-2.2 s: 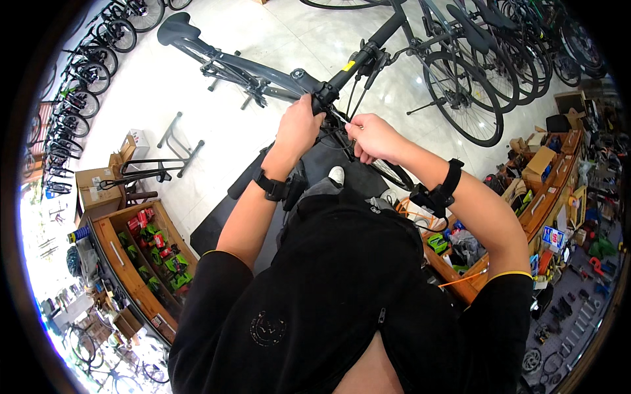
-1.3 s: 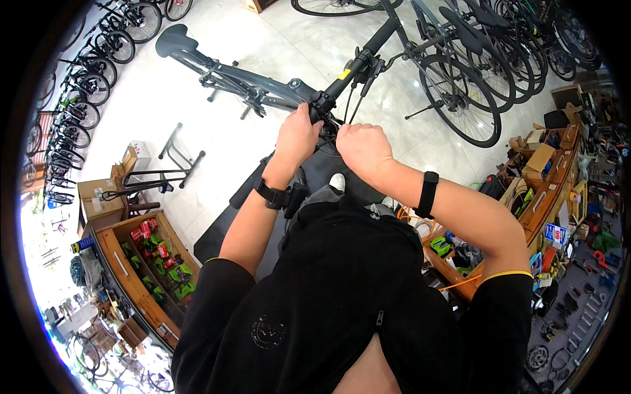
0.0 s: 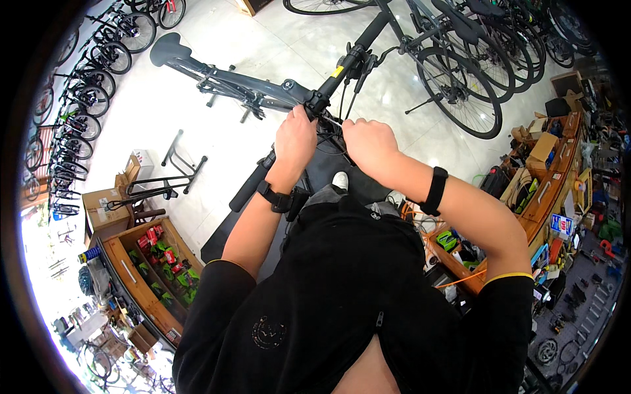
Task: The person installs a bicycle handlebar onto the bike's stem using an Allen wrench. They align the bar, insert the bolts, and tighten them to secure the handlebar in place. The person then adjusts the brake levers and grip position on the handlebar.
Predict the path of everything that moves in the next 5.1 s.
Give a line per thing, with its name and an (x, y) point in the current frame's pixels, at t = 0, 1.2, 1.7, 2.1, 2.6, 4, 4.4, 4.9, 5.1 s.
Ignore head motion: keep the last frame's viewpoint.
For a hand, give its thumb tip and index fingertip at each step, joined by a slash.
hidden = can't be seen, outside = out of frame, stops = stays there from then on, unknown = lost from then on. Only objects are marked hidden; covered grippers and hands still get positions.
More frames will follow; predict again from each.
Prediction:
right hand: (347, 137)/(356, 136) (334, 142)/(343, 151) (343, 138)/(345, 144) (340, 135)/(339, 148) (339, 144)/(352, 145) (332, 140)/(346, 148) (350, 134)/(354, 132) (336, 131)/(344, 145) (339, 132)/(338, 144)

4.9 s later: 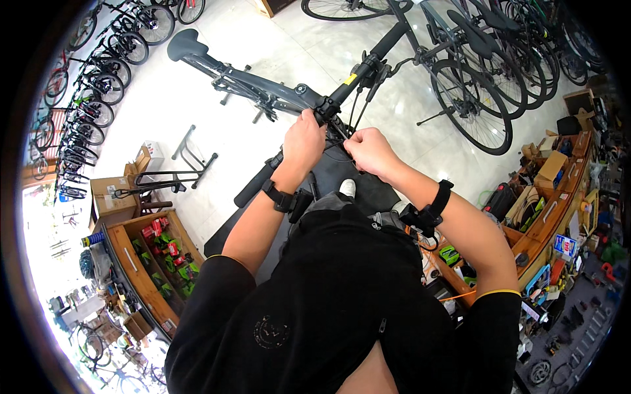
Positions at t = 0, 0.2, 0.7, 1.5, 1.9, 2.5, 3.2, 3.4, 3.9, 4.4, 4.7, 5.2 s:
silver Allen wrench: (339, 133) (340, 133) (339, 135) (339, 133) (339, 134) (339, 134) (348, 128) (348, 113) (353, 116) (359, 124) stops
left hand: (324, 126)/(310, 118) (323, 126)/(310, 121) (322, 126)/(308, 122) (324, 125)/(309, 124) (321, 126)/(306, 124) (324, 126)/(309, 122) (327, 127)/(314, 123) (328, 127)/(315, 123) (331, 115)/(320, 108) (352, 106)/(357, 119) (353, 104)/(355, 121) (351, 111)/(360, 118)
right hand: (345, 138)/(351, 153) (347, 139)/(346, 151) (347, 142)/(343, 156) (343, 143)/(348, 150) (348, 143)/(348, 148) (343, 147)/(350, 156) (360, 136)/(371, 143) (358, 123)/(370, 131) (358, 115)/(360, 126) (370, 153)/(374, 126) (376, 154)/(376, 134) (374, 142)/(378, 128)

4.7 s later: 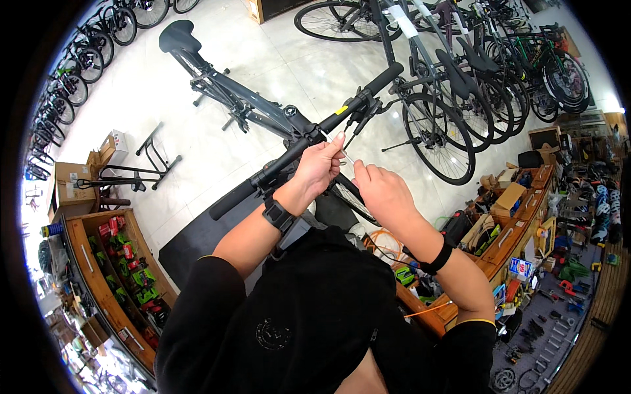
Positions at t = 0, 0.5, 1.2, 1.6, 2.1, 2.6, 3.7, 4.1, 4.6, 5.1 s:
silver Allen wrench: (342, 151) (343, 153) (343, 149) (343, 151) (342, 149) (337, 152) (334, 167) (332, 160) stops
left hand: (341, 133)/(339, 149) (338, 140)/(345, 147) (341, 143)/(349, 148) (343, 140)/(343, 152) (343, 137)/(345, 149) (332, 135)/(342, 144) (326, 145)/(327, 158) (328, 142)/(326, 157) (326, 144)/(325, 157) (323, 145)/(332, 150)
right hand: (357, 184)/(360, 166) (358, 174)/(363, 161) (364, 162)/(362, 169) (353, 169)/(355, 173) (361, 168)/(363, 154) (342, 165)/(346, 178) (345, 165)/(343, 179) (328, 168)/(342, 174) (329, 171)/(342, 174) (326, 166)/(338, 176)

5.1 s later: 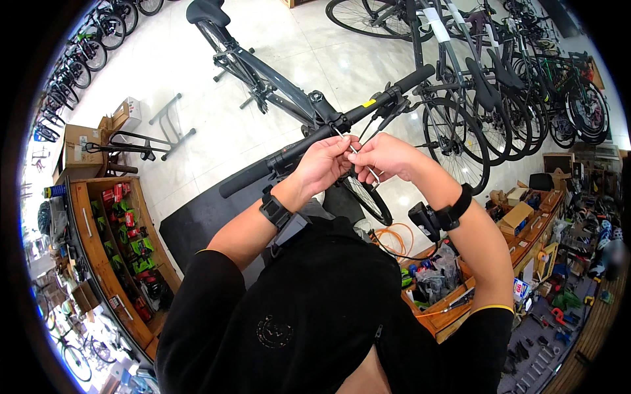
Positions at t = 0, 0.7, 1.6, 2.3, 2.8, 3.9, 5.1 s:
silver Allen wrench: (355, 151) (353, 158) (346, 153) (344, 157) (341, 158) (348, 162) (354, 151)
left hand: (346, 136)/(355, 142) (343, 133)/(351, 142) (336, 128)/(341, 139) (332, 127)/(339, 140) (333, 126)/(338, 141) (336, 127)/(342, 141) (352, 138)/(358, 148)
right hand: (347, 158)/(358, 169) (367, 174)/(364, 171) (355, 163)/(344, 174) (351, 175)/(359, 175) (346, 181)/(359, 175) (358, 165)/(357, 171) (362, 173)/(371, 178)

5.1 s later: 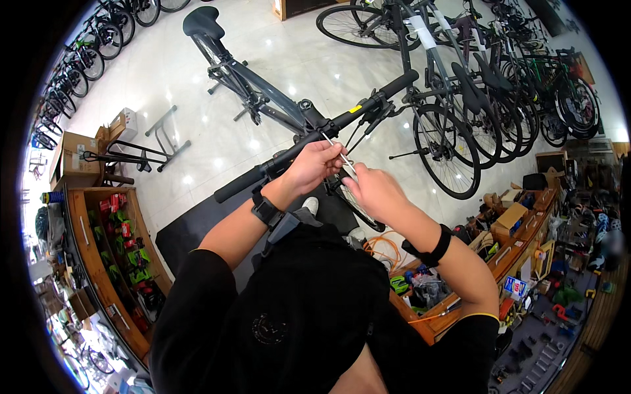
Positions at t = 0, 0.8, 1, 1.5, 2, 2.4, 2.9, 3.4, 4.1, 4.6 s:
silver Allen wrench: (341, 156) (343, 159) (344, 158) (344, 154) (341, 161) (345, 157) (334, 149) (430, 122) (410, 59) (396, 57)
left hand: (339, 143)/(345, 152) (339, 142)/(346, 152) (338, 140)/(345, 150) (337, 137)/(343, 149) (337, 139)/(342, 151) (336, 137)/(342, 148) (276, 157)/(263, 139) (246, 179)/(237, 173) (242, 180)/(238, 177) (239, 180)/(236, 174)
right hand: (349, 176)/(359, 181) (361, 173)/(359, 170) (363, 172)/(359, 178) (353, 173)/(346, 184) (355, 179)/(355, 180) (361, 169)/(355, 179) (345, 162)/(338, 169) (434, 140)/(429, 135) (405, 63)/(410, 63) (401, 63)/(406, 75)

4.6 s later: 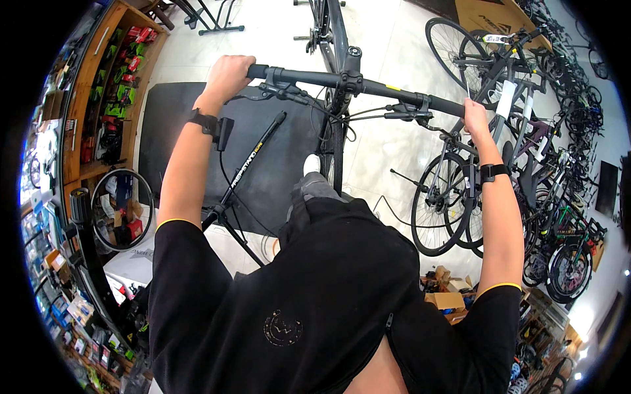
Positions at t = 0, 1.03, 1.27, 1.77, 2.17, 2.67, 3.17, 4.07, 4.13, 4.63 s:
silver Allen wrench: (467, 91) (467, 85) (470, 86) (471, 87) (467, 129) (406, 132) (394, 117) (393, 124) stops
black bicycle handlebar: (350, 82) (342, 78) (349, 76) (353, 78) (355, 69) (375, 81) (386, 87) (388, 92) (389, 92) (392, 86)
left hand: (247, 75)/(248, 68) (241, 73)/(242, 67) (245, 68)/(246, 63) (249, 72)/(250, 65) (254, 74)/(252, 67) (273, 77)/(271, 68) (283, 83)/(278, 72) (278, 89)/(281, 80) (277, 88)/(281, 81) (278, 88)/(277, 74)
right hand: (467, 98)/(462, 112) (468, 92)/(463, 99) (470, 91)/(464, 98) (474, 94)/(473, 105) (466, 136)/(461, 131) (416, 146)/(416, 142) (396, 138)/(399, 134) (392, 140)/(384, 147) (393, 140)/(388, 148) (396, 137)/(401, 150)

